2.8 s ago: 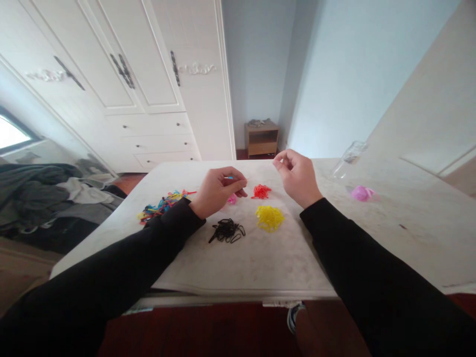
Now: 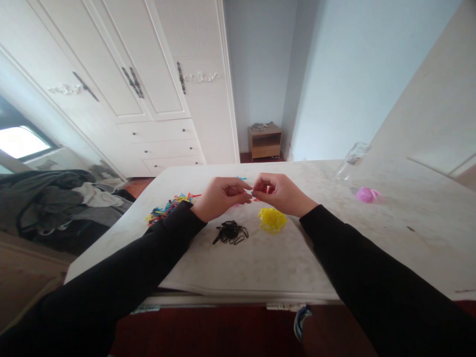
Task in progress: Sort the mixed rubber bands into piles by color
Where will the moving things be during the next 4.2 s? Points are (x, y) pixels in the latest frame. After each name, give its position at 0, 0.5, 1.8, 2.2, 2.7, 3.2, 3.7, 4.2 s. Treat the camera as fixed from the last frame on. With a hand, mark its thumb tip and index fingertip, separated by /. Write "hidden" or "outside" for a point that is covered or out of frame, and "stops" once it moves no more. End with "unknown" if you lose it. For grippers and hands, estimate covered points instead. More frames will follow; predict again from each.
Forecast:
blue rubber band: (250, 190) (252, 190) (233, 170) (232, 179) hidden hidden hidden hidden
left hand: (252, 198)/(251, 192) (251, 194)/(248, 195) (233, 174)/(228, 177) (230, 178)/(230, 179) (231, 178)/(229, 179) (244, 188)/(237, 172) (252, 193)/(248, 188) (251, 187)/(248, 187)
right hand: (253, 195)/(256, 195) (254, 194)/(255, 193) (271, 172)/(270, 175) (272, 177)/(271, 180) (269, 182)/(269, 186) (258, 185)/(260, 188) (249, 192)/(247, 195) (251, 184)/(251, 189)

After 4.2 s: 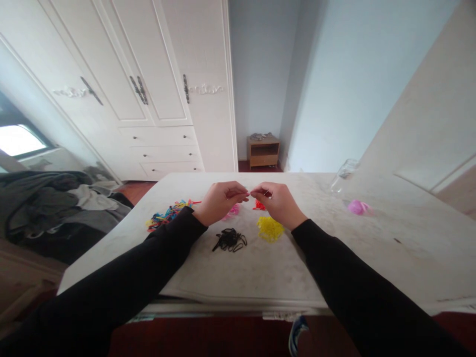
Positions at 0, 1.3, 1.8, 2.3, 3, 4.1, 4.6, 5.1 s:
pink rubber band: (250, 192) (263, 185) (250, 194) (228, 200) hidden hidden hidden hidden
left hand: (251, 197)/(247, 196) (241, 187)/(239, 191) (246, 199)/(246, 199) (229, 199)/(227, 201) (202, 209)/(199, 207) (201, 209)/(200, 207) (200, 212)/(202, 210) (202, 212)/(206, 213)
right hand: (251, 194)/(251, 198) (267, 184)/(267, 188) (254, 194)/(254, 197) (259, 192)/(260, 199) (266, 190)/(268, 199) (267, 191)/(270, 200) stops

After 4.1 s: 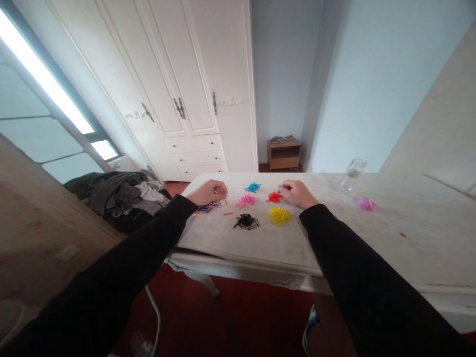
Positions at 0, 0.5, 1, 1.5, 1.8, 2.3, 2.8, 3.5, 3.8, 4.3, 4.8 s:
black rubber band: hidden hidden hidden hidden hidden (265, 186) (269, 189) (267, 188) (268, 188) (267, 186) (252, 212)
left hand: (226, 199)/(225, 197) (225, 201)/(226, 200) (226, 201)/(229, 202) (224, 208)/(224, 211) (214, 195)/(214, 194) (266, 190)/(261, 184) (269, 193)/(263, 188) (268, 193)/(266, 191) (268, 192)/(264, 192) (267, 191)/(265, 191) (255, 213)/(256, 213)
right hand: (278, 187)/(281, 195) (278, 188)/(280, 196) (277, 189)/(280, 197) (278, 189)/(279, 196) (278, 189)/(280, 196) (271, 190)/(273, 193) (271, 189)/(273, 192) (269, 188)/(274, 191) (271, 187)/(275, 191) (271, 183)/(276, 187) (274, 180)/(276, 184)

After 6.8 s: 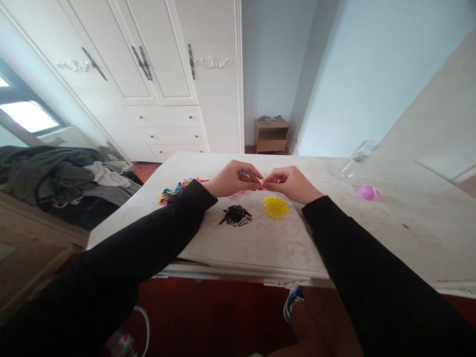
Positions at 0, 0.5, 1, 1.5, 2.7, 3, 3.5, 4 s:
red rubber band: (261, 182) (262, 181) (267, 171) (270, 172) hidden hidden hidden hidden
yellow rubber band: hidden hidden (255, 185) (260, 183) (261, 182) (263, 180) (263, 178) (278, 165)
left hand: (262, 189)/(260, 181) (264, 188)/(257, 186) (260, 183)/(254, 182) (263, 185)/(260, 179) (265, 181)/(260, 177) (265, 183)/(261, 177) (264, 180)/(260, 176) (254, 171)/(248, 162)
right hand: (260, 186)/(265, 187) (264, 181)/(267, 183) (279, 164)/(283, 167) (276, 172)/(278, 174) (259, 183)/(263, 185) (261, 180)/(265, 183) (265, 178)/(268, 181) (282, 162)/(285, 166)

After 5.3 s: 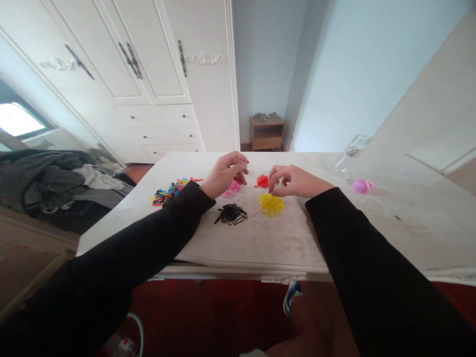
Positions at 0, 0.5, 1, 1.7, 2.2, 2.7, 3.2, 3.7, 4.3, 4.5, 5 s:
left hand: (246, 165)/(247, 164) (254, 170)/(245, 173) (207, 150)/(206, 154) (180, 178)/(178, 180) (178, 183)/(176, 174) (180, 183)/(180, 177) (178, 183)/(176, 181) (181, 181)/(179, 179) (183, 179)/(179, 178) (186, 178)/(184, 177) (192, 183)/(186, 182)
right hand: (271, 193)/(270, 194) (274, 171)/(276, 173) (277, 170)/(279, 173) (278, 173)/(280, 175) (277, 174)/(279, 176) (277, 176)/(280, 178) (277, 176)/(279, 179) stops

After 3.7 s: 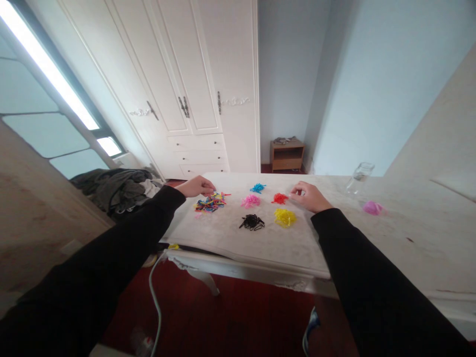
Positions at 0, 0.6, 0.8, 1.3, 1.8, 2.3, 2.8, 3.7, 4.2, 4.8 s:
left hand: (216, 194)/(214, 193) (217, 193)/(214, 192) (219, 192)/(217, 192) (224, 197)/(219, 195) (225, 199)/(220, 191) (224, 199)/(225, 195) (224, 198)/(225, 197) (224, 191)/(222, 188) (216, 193)/(216, 189) (217, 196)/(217, 190)

